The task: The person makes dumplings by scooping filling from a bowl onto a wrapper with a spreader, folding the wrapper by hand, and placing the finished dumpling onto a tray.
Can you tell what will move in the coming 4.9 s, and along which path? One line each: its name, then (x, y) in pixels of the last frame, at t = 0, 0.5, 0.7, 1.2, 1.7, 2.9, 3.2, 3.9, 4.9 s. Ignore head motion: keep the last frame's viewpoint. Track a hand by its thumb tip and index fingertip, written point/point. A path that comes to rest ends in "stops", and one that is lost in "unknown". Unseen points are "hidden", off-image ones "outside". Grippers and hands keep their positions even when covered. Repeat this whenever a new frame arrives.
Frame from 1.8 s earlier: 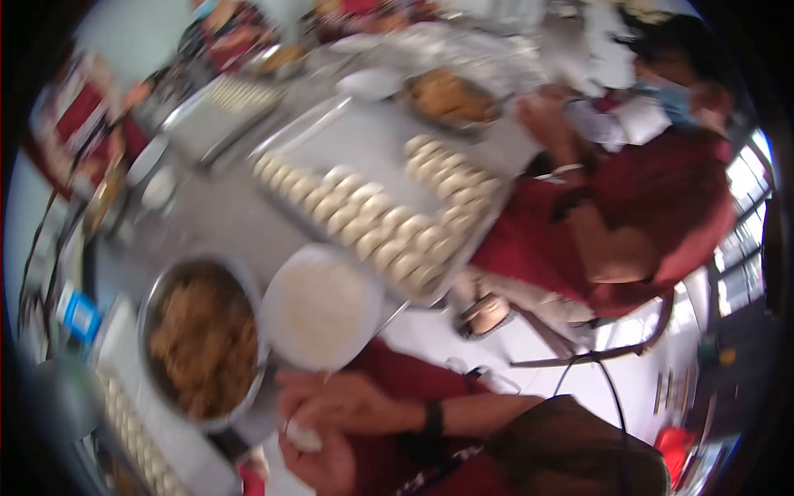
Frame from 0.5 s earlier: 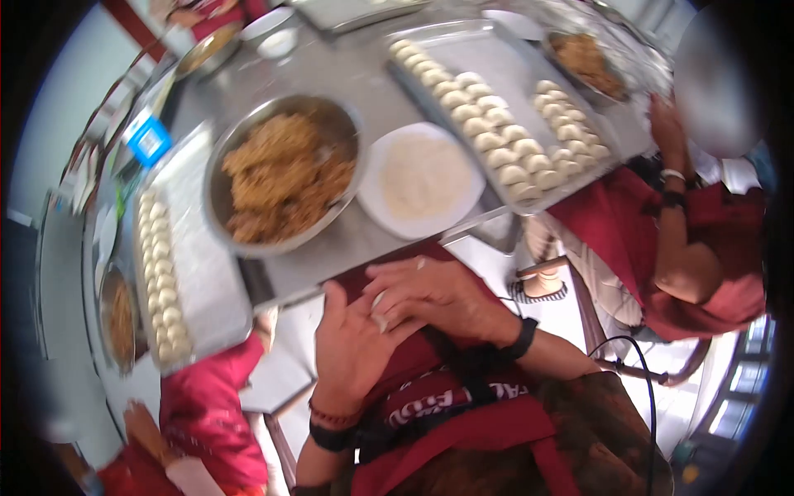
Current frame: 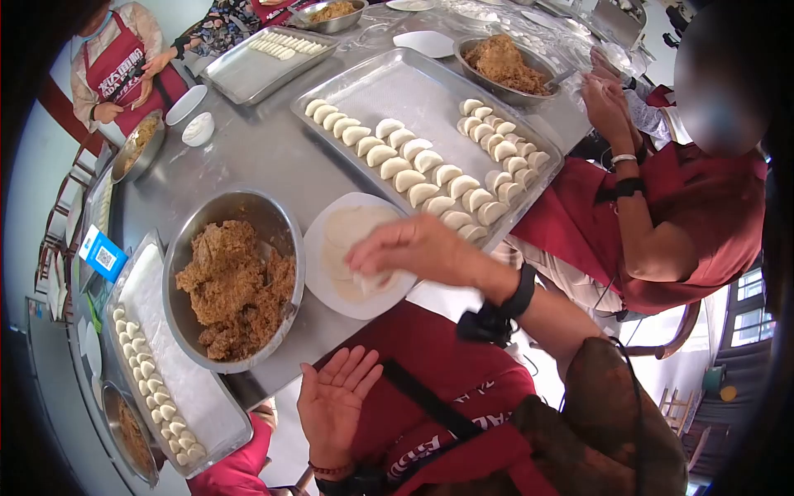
white dumpling: (367, 279) (385, 109) (381, 114) (377, 119) stops
dumpling wrapper with filling: hidden hidden hidden hidden hidden (344, 335) (336, 359) (299, 397) (284, 384)
flat metal spreader: hidden (286, 309) (286, 309) (286, 309) (286, 309) (286, 309) (286, 309) (283, 314) (285, 292)
left hand: (299, 365)/(345, 355) (305, 355)/(335, 347) (306, 356)/(336, 347) (308, 357)/(337, 347) (307, 349)/(334, 343) (318, 339)/(354, 320) (329, 365)/(333, 342) (283, 400)/(295, 374) (259, 384)/(274, 360)
right hand: (365, 262)/(354, 266) (374, 99)/(373, 101) (371, 106)/(370, 108) (369, 120)/(365, 121) (370, 177)/(367, 167) (363, 336)/(362, 327) (356, 343)/(353, 332) (288, 328)/(280, 308) (277, 303)/(277, 300)

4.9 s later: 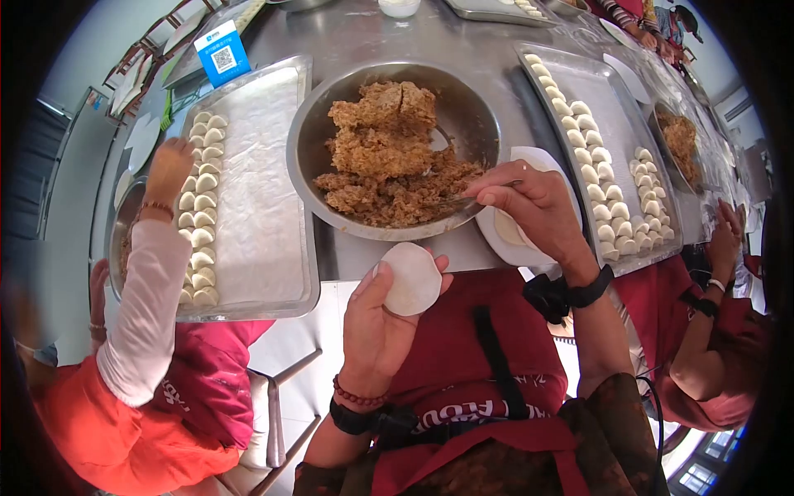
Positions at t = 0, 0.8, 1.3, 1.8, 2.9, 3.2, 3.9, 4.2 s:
dumpling wrapper with filling: (409, 279) (395, 271) (394, 278) (392, 286) (391, 269) (389, 266) (386, 276) (394, 280)
flat metal spreader: (486, 190) (453, 218) (432, 295) (422, 314) (446, 209) (445, 217) (423, 302) (431, 294)
left hand: (383, 264)/(410, 248) (351, 253)/(391, 232) (344, 258)/(391, 243) (338, 270)/(389, 255) (336, 250)/(388, 235) (330, 247)/(383, 230) (330, 260)/(385, 244) (336, 262)/(392, 248)
right hand: (482, 195)/(476, 192) (502, 198)/(482, 197) (461, 342)/(454, 333) (461, 354)/(454, 346) (467, 220)/(461, 203) (467, 221)/(458, 208) (459, 334)/(450, 332) (467, 331)/(460, 327)

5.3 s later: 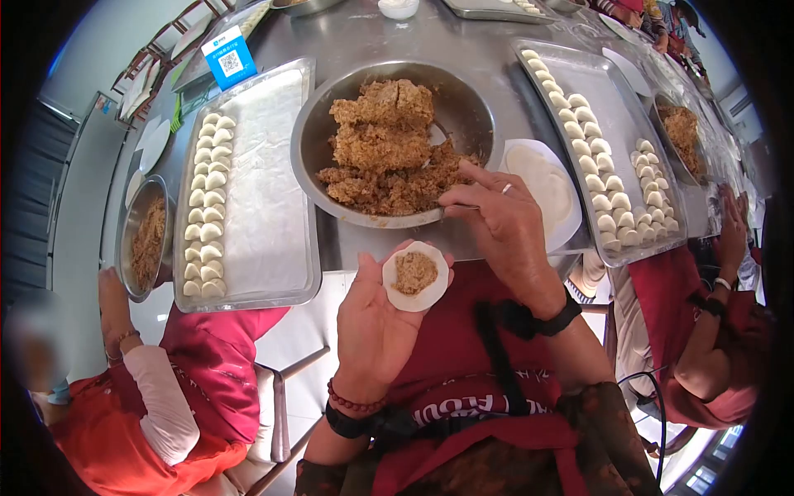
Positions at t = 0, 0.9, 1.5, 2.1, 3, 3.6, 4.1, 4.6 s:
dumpling wrapper with filling: (416, 275) (455, 289) (453, 297) (455, 293) (468, 302) (476, 304) (468, 328) (452, 320)
left hand: (360, 256)/(416, 242) (446, 284)/(456, 253) (474, 304)/(458, 263) (450, 309)/(444, 256) (480, 306)/(457, 258) (473, 313)/(470, 271) (454, 316)/(478, 284) (408, 286)/(466, 287)
right hand: (453, 213)/(452, 188) (472, 305)/(470, 292) (473, 288)/(471, 273) (481, 285)/(464, 265) (489, 292)/(479, 282) (480, 309)/(473, 281) (480, 321)/(474, 314) (467, 320)/(469, 310)

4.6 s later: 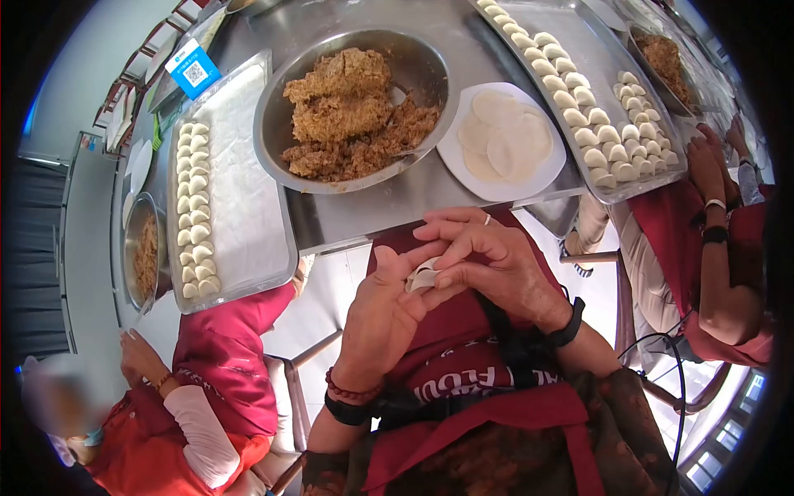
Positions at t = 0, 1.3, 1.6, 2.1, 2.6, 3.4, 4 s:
dumpling wrapper with filling: (424, 277) (427, 266) (443, 266) (430, 262) (442, 266) hidden hidden
left hand: (367, 246)/(437, 240) (403, 241)/(446, 235) (420, 252)/(449, 245) (393, 247)/(440, 241) (414, 256)/(446, 242) (392, 239)/(454, 231) (392, 241)/(453, 232)
right hand: (443, 276)/(442, 264) (441, 272)/(438, 264) (437, 275)/(439, 254) (442, 265)/(436, 255) (441, 271)/(433, 253) (439, 277)/(426, 263) (440, 280)/(430, 269)

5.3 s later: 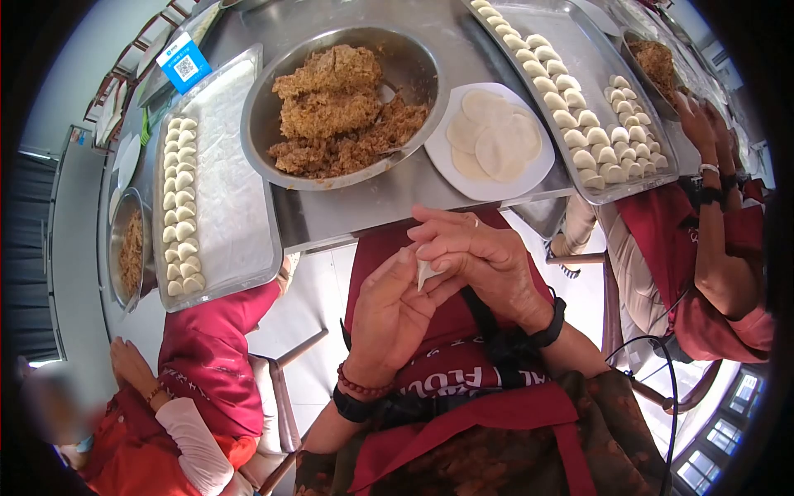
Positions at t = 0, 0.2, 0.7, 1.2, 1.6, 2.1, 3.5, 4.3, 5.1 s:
dumpling wrapper with filling: (427, 272) (429, 276) (429, 269) (430, 267) (427, 266) (423, 271) (449, 249) (518, 79) (541, 25)
left hand: (401, 254)/(434, 235) (404, 255)/(435, 238) (396, 254)/(424, 229) (394, 251)/(426, 227) (392, 243)/(433, 222) (380, 232)/(431, 225) (390, 206)/(452, 216) (397, 174)/(411, 177) (392, 182)/(397, 183)
right hand: (436, 266)/(425, 253) (437, 269)/(424, 257) (434, 279)/(421, 245) (440, 272)/(430, 244) (439, 261)/(434, 256) (435, 277)/(426, 261) (461, 248)/(447, 244) (513, 75)/(497, 71) (537, 19)/(532, 20)

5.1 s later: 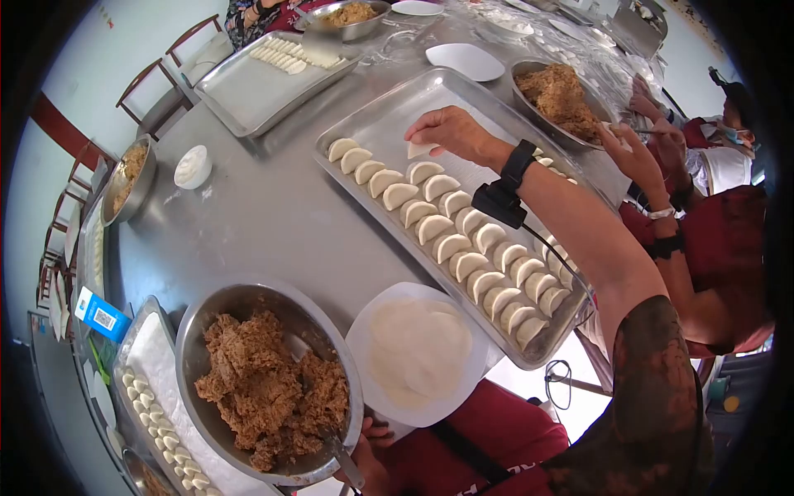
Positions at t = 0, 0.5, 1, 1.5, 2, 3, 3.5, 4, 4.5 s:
dumpling wrapper with filling: (421, 148) (401, 159) stops
round white dumpling wrapper: hidden hidden hidden hidden (397, 320) (397, 483) (397, 486) (400, 488) (403, 485)
left hand: (347, 431)/(351, 420) (344, 437)/(349, 426) (351, 432)/(355, 416) (356, 431)/(360, 416) (357, 427)/(361, 412) (381, 480)/(381, 462) (382, 485)/(379, 471) (373, 483)/(378, 466) (373, 482)/(384, 471)
right hand: (413, 139)/(407, 141) (400, 154)/(393, 157) (404, 150)/(394, 145) (419, 330)/(413, 313) (403, 303)/(411, 297) (405, 480)/(398, 464) (402, 474)/(400, 465) (399, 479)/(397, 473) (397, 475)/(397, 472)

